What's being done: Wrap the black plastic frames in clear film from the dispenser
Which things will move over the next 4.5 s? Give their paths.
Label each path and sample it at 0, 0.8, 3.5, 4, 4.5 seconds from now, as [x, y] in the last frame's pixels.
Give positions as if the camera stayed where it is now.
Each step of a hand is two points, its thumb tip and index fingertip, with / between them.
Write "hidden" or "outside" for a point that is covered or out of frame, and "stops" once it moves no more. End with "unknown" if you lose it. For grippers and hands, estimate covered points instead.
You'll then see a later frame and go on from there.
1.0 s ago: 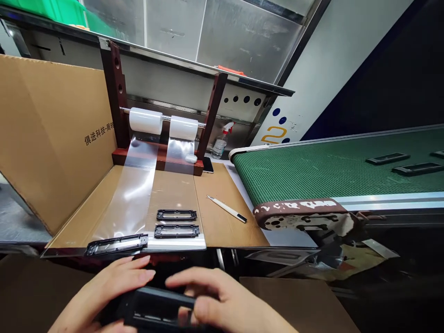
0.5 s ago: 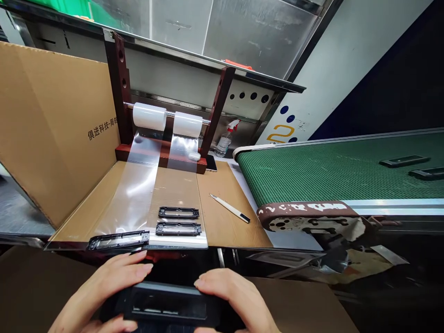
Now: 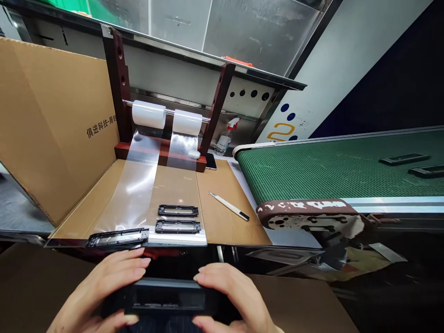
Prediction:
black plastic frame: [165, 298] [167, 227] [172, 304] [166, 213] [133, 215]
clear film strip: [135, 185] [135, 185] [135, 185] [130, 184] [126, 176]
right hand: [197, 320]/[199, 279] [199, 233]/[197, 216] [142, 323]/[159, 280] [161, 223]/[164, 206] [144, 224]/[137, 208]

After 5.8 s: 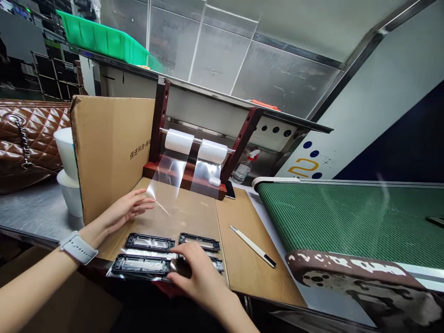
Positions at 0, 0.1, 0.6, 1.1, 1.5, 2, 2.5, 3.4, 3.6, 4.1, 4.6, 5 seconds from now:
black plastic frame: [150, 243] [150, 243] [150, 243] [150, 243] [150, 243] [150, 243] [151, 243] [155, 238] [160, 235] [159, 237] [180, 222] [214, 212]
black plastic frame: [142, 265] [142, 265] [142, 265] [142, 265] [142, 265] [142, 265] [142, 265] [142, 265] [142, 265] [147, 261] [148, 259] [144, 264]
left hand: [148, 194]/[148, 190] [145, 188]/[145, 184] [134, 219]/[136, 213] [119, 215]/[124, 212] [109, 213]/[118, 210] [119, 214]/[129, 213] [124, 215]/[132, 216] [136, 209]/[138, 208] [152, 210]/[147, 215] [126, 253]/[130, 242] [126, 253]/[129, 248] [134, 220]/[133, 224]
right hand: [172, 276]/[171, 251] [169, 280]/[168, 254] [188, 262]/[187, 246] [191, 264]/[187, 254] [200, 262]/[197, 252] [169, 250]/[161, 225] [177, 253]/[170, 226] [178, 246]/[175, 220] [181, 245]/[180, 221] [179, 243]/[182, 226] [198, 232]/[202, 226] [224, 234]/[217, 224]

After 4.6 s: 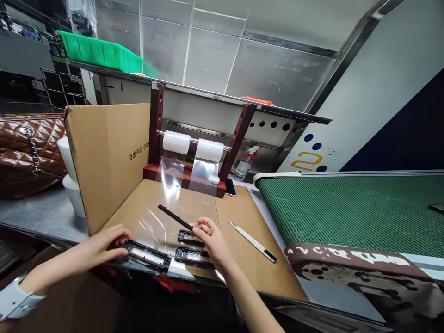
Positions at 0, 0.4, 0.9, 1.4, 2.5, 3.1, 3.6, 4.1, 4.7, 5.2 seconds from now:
black plastic frame: [176, 218] [207, 208] [190, 225] [169, 236] [148, 234] stops
left hand: [126, 249]/[129, 245] [133, 218]/[134, 223] [147, 212]/[142, 218] [145, 223]/[141, 218] [153, 211]/[152, 215] [152, 210]/[151, 215] [151, 210]/[156, 211] [153, 196]/[155, 193] [142, 187]/[141, 182] [138, 235]/[146, 228]
right hand: [193, 228]/[198, 222] [216, 228]/[212, 220] [199, 247]/[190, 235] [176, 258]/[169, 246] [172, 249]/[162, 234] [170, 250]/[160, 234] [170, 249]/[160, 234] [170, 249]/[163, 235] [183, 223]/[183, 209] [254, 238]/[250, 235]

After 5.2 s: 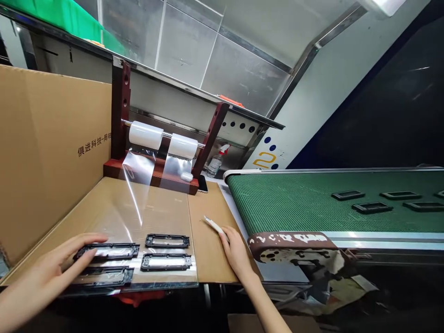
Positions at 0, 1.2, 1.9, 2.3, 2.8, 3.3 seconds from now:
white utility knife: [218, 229] hidden [199, 249] [210, 251] hidden hidden
left hand: [91, 250]/[104, 239] [144, 260]/[153, 234] [144, 258]/[152, 233] [116, 244]/[126, 221] [68, 268]/[85, 242] [68, 270]/[86, 244]
right hand: [223, 232]/[219, 230] [178, 249]/[169, 245] [209, 252]/[200, 247] [217, 255]/[207, 246] [120, 267]/[107, 253] [116, 265]/[101, 254]

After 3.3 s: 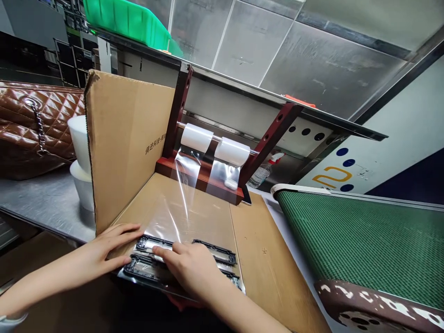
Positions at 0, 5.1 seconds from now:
left hand: [129, 253]/[142, 233] [155, 320]/[160, 312]
right hand: [166, 263]/[155, 248] [180, 289]/[179, 257]

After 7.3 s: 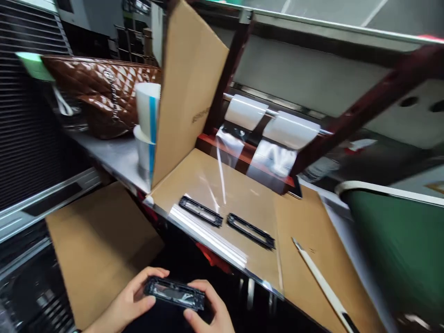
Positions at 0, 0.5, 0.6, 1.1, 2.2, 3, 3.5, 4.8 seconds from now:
black plastic frame: [201, 211] [201, 211] [201, 211] [201, 211] [201, 211] [198, 207] [185, 220] [196, 227]
black plastic frame: [175, 294] [119, 323] [99, 321] [30, 316] hidden hidden hidden hidden
clear film strip: [219, 171] [219, 171] [219, 171] [219, 171] [219, 171] [216, 171] [210, 176] [213, 177]
left hand: [151, 294]/[161, 276] outside/[102, 316] outside/[86, 320] [17, 326]/[12, 325] [135, 264]/[142, 253] [187, 202]/[189, 188] [172, 219]/[179, 202] [179, 227]/[179, 221]

